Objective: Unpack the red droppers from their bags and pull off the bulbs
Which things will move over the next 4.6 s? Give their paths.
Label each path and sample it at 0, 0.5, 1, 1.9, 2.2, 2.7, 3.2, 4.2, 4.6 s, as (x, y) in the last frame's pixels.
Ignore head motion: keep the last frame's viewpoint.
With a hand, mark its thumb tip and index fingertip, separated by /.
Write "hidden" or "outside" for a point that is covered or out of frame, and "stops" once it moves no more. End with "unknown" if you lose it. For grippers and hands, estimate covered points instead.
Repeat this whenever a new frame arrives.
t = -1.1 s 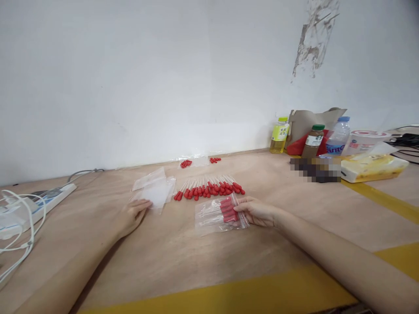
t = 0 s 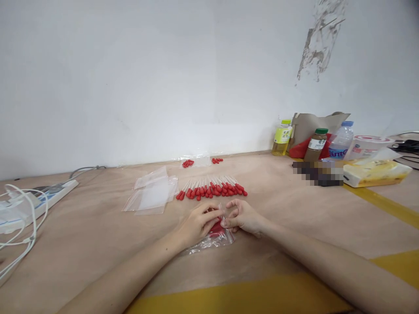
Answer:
clear zip bag for droppers: (211, 233) (209, 234) (204, 237) (202, 235) (201, 238) (207, 228) (210, 225) stops
bunch of red droppers: (213, 225) (210, 229) (208, 230) (205, 232) (206, 228) (208, 222) (212, 220) (218, 178) (204, 184)
small bunch of red droppers: (213, 233) (209, 236) (205, 237) (201, 239) (204, 239) (208, 233) (212, 230) stops
left hand: (216, 218)/(225, 214) (216, 222)/(219, 222) (215, 223)/(215, 225) (210, 222)/(211, 224) (204, 219)/(213, 211) (201, 240)/(207, 216) (206, 233)/(211, 212) (207, 240)/(211, 215) (208, 241)/(212, 217)
right hand: (220, 225)/(228, 208) (220, 224)/(221, 209) (220, 226)/(223, 221) (225, 229)/(225, 234) (225, 221)/(226, 227) (221, 223)/(218, 219) (219, 223)/(218, 217) (217, 178)/(215, 177) (205, 187)/(204, 187)

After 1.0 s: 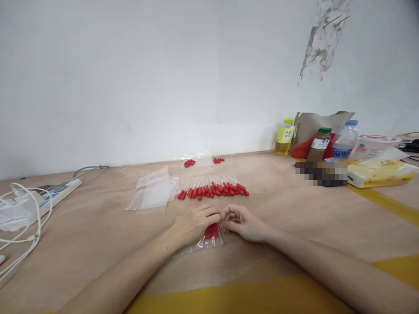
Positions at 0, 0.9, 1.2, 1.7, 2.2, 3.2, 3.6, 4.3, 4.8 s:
clear zip bag for droppers: (205, 236) (203, 235) (202, 238) (208, 227) (211, 225) stops
bunch of red droppers: (209, 229) (206, 232) (207, 227) (209, 221) (213, 220) (219, 177) (205, 184) (197, 187) (194, 188)
small bunch of red droppers: (206, 236) (202, 238) (205, 238) (209, 233) (213, 229) stops
left hand: (216, 223)/(216, 225) (211, 221)/(212, 224) (205, 219)/(214, 210) (201, 239)/(208, 216) (207, 232)/(212, 212) (208, 240)/(212, 215) (209, 240)/(213, 216) stops
right hand: (221, 225)/(224, 221) (226, 228)/(226, 234) (226, 221)/(227, 227) (222, 223)/(219, 219) (220, 222)/(219, 216) (218, 178)/(217, 176) (206, 187)/(205, 186) (195, 185)/(192, 184) (191, 191)/(193, 185)

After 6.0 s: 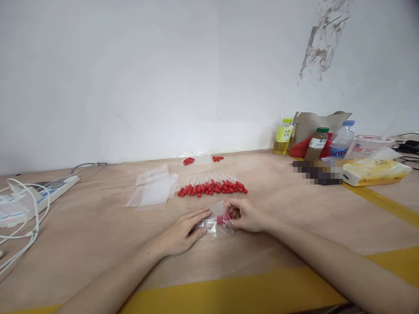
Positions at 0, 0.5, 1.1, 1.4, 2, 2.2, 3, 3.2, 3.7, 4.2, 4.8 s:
clear zip bag for droppers: (211, 222) (211, 224) (212, 224) (206, 226) (196, 230) (195, 230) (150, 193) (146, 196) stops
small bunch of red droppers: (215, 222) (225, 210) (224, 214) (222, 211) (240, 195) (239, 169) (197, 184) (196, 185) hidden hidden hidden
right hand: (225, 224)/(227, 217) (238, 204)/(239, 201) (227, 205)/(230, 210) (230, 215)/(231, 208) (249, 186)/(247, 185) (249, 168)/(247, 165) (193, 187)/(193, 183) (214, 182)/(213, 183) (247, 225)/(234, 207) (244, 217)/(235, 205) (244, 218)/(235, 205)

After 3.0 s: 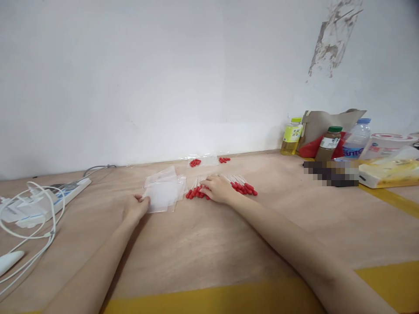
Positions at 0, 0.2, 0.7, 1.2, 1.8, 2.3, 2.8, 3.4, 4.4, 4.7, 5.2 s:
red dropper bulb: hidden hidden hidden hidden (200, 189) (210, 203) (215, 211) (218, 213) (191, 201) (188, 209) (191, 207)
clear glass dropper tube: hidden hidden hidden hidden hidden (195, 208) (229, 211) (229, 214) (236, 200) (233, 207) (234, 209)
left hand: (151, 195)/(145, 199) (150, 196)/(143, 197) (206, 238)/(215, 220) (201, 208)/(201, 206) (208, 188)/(202, 188) (205, 207)/(205, 204) (211, 214)/(211, 213) (218, 214)/(216, 220) (190, 203)/(196, 196) (192, 211)/(191, 211) (193, 199)/(193, 195)
right hand: (201, 189)/(201, 185) (223, 183)/(221, 184) (258, 229)/(244, 209) (255, 220)/(245, 207) (255, 221)/(245, 208) (254, 210)/(249, 196) (225, 213)/(224, 211) (228, 214)/(227, 217) (240, 201)/(232, 201) (235, 208)/(234, 212) (229, 222)/(227, 212)

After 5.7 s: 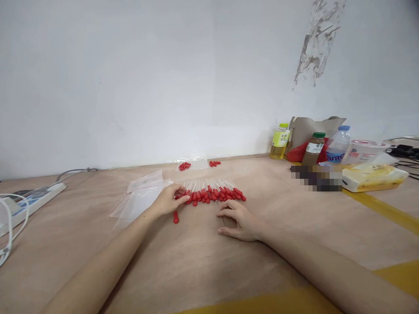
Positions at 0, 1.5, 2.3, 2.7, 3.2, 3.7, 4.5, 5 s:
red dropper bulb: (178, 195) (204, 222) (204, 230) (185, 208) (170, 213) hidden hidden hidden
clear glass dropper tube: (185, 187) (218, 221) (216, 230) (227, 205) (225, 211) (221, 217) stops
red dropper bulb: hidden hidden hidden hidden hidden hidden (195, 189) (200, 227)
clear glass dropper tube: hidden hidden hidden hidden hidden hidden (203, 184) (215, 222)
left hand: (189, 196)/(187, 194) (196, 227)/(200, 225) (203, 231)/(200, 237) (182, 212)/(188, 209) (173, 213)/(170, 214) (182, 206)/(179, 205) (198, 188)/(195, 193) (196, 229)/(197, 226)
right hand: (221, 234)/(217, 218) (219, 223)/(215, 217) (218, 231)/(216, 231) (235, 207)/(230, 204) (228, 210)/(226, 211) (220, 228)/(218, 214) (223, 232)/(220, 209) (219, 225)/(214, 214)

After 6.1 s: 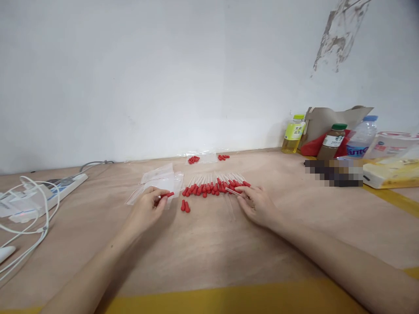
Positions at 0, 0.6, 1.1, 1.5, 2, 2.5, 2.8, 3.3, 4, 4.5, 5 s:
red dropper bulb: (168, 195) (178, 205) stops
clear glass dropper tube: (234, 193) (229, 203) (231, 209) stops
red dropper bulb: hidden hidden hidden (188, 187) (202, 209) (207, 217) (208, 224) (171, 195) (178, 201) stops
clear glass dropper tube: hidden hidden hidden (196, 180) (219, 211) (221, 217) (221, 223) (226, 195) (225, 204) (229, 208) (229, 208)
left hand: (168, 197)/(171, 195) (181, 202)/(179, 201) (181, 198)/(179, 198) (197, 187)/(190, 190) (199, 209)/(197, 209) (210, 221)/(210, 216) (206, 224)/(205, 229) (169, 196)/(174, 193) (180, 199)/(178, 200) (195, 193)/(192, 189) (189, 184)/(186, 184)
right hand: (240, 195)/(235, 192) (226, 209)/(229, 208) (233, 200)/(235, 206) (235, 201)/(237, 207) (230, 208)/(232, 183) (226, 219)/(221, 218) (225, 223)/(223, 225) (235, 197)/(229, 194) (219, 216)/(220, 205) (224, 208)/(225, 202) (235, 201)/(234, 200)

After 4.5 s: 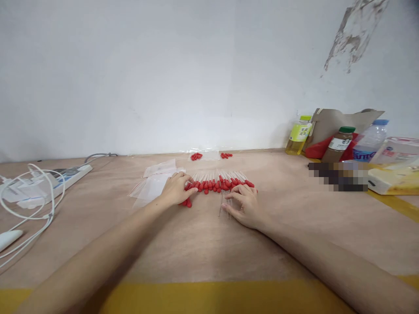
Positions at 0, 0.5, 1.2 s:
glass dropper with red bulb: (192, 182) (193, 177) (218, 210)
left hand: (196, 189)/(193, 184) (191, 180)/(187, 180) (205, 214)/(206, 216)
right hand: (224, 205)/(226, 199) (235, 199)/(235, 198) (227, 211)/(222, 206)

